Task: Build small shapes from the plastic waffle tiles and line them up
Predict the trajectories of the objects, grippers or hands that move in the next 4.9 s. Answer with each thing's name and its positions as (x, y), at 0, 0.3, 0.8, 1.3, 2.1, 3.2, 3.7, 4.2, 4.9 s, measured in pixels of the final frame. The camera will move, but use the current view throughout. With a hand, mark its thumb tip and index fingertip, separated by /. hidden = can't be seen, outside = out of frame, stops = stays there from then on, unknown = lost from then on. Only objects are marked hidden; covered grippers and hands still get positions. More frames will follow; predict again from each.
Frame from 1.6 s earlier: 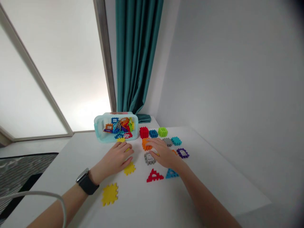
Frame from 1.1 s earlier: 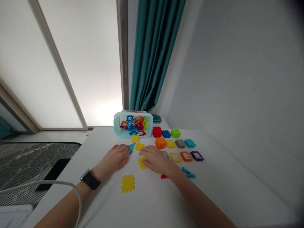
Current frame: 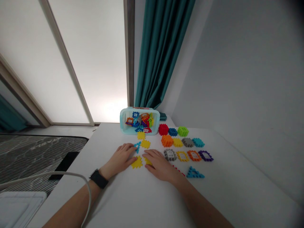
yellow square waffle tile: (137, 162) (137, 161) (137, 157) (140, 156) (140, 155) (141, 152) (142, 153) (144, 150) (140, 153)
left hand: (135, 159)/(138, 150) (134, 170)/(136, 157) (134, 164)/(137, 153) (137, 159)/(140, 152) (138, 151)/(140, 150) (140, 158)/(140, 147) (141, 160)/(141, 149) (139, 155)/(139, 152) (133, 151)/(136, 150)
right hand: (146, 165)/(141, 157) (147, 165)/(141, 157) (147, 163)/(141, 152) (147, 156)/(144, 153) (147, 159)/(141, 154) (149, 156)/(145, 148) (148, 159)/(145, 148) (148, 158)/(146, 153) (147, 160)/(142, 155)

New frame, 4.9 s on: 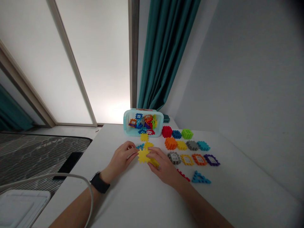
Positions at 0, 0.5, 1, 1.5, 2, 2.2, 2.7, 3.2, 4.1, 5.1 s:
yellow square waffle tile: (144, 156) (146, 155) (149, 154) (166, 145) (184, 141) (183, 143) (181, 144) (181, 145) (181, 145) (185, 144)
left hand: (136, 153)/(139, 153) (140, 160)/(142, 151) (146, 162)/(145, 150) (164, 152)/(161, 142) (176, 146)/(178, 141) (174, 146)/(177, 142) (172, 145)/(175, 141) (172, 146)/(175, 141) (172, 146)/(176, 142) (169, 146)/(172, 143)
right hand: (151, 163)/(146, 158) (151, 163)/(147, 157) (155, 160)/(150, 155) (172, 150)/(166, 146) (189, 146)/(185, 140) (189, 147)/(185, 141) (187, 149)/(182, 143) (187, 149)/(183, 144) (187, 149)/(183, 144) (185, 146)/(180, 142)

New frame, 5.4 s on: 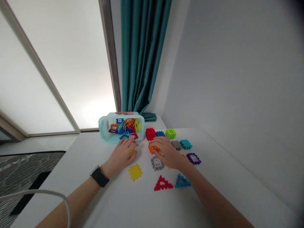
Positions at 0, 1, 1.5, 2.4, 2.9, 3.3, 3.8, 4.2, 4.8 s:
light blue triangular waffle tile: (122, 157) (119, 159) (119, 160) (117, 158) (116, 160) (118, 159) (121, 164) stops
left hand: (135, 152)/(138, 149) (118, 164)/(123, 156) (118, 165)/(121, 160) (115, 162)/(118, 155) (113, 164)/(116, 158) (114, 163)/(115, 161) (119, 167)/(117, 170) (120, 168)/(121, 168) (120, 167)/(121, 162)
right hand: (154, 151)/(149, 149) (130, 173)/(125, 166) (131, 174)/(125, 164) (131, 174)/(125, 165) (131, 174)/(125, 165) (131, 172)/(124, 162) (129, 166)/(125, 166) stops

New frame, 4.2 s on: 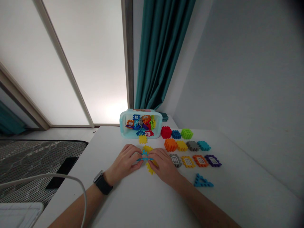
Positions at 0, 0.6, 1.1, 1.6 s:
left hand: (142, 160)/(143, 160) (141, 159)/(142, 154) (141, 157)/(139, 155) (140, 158)/(138, 154)

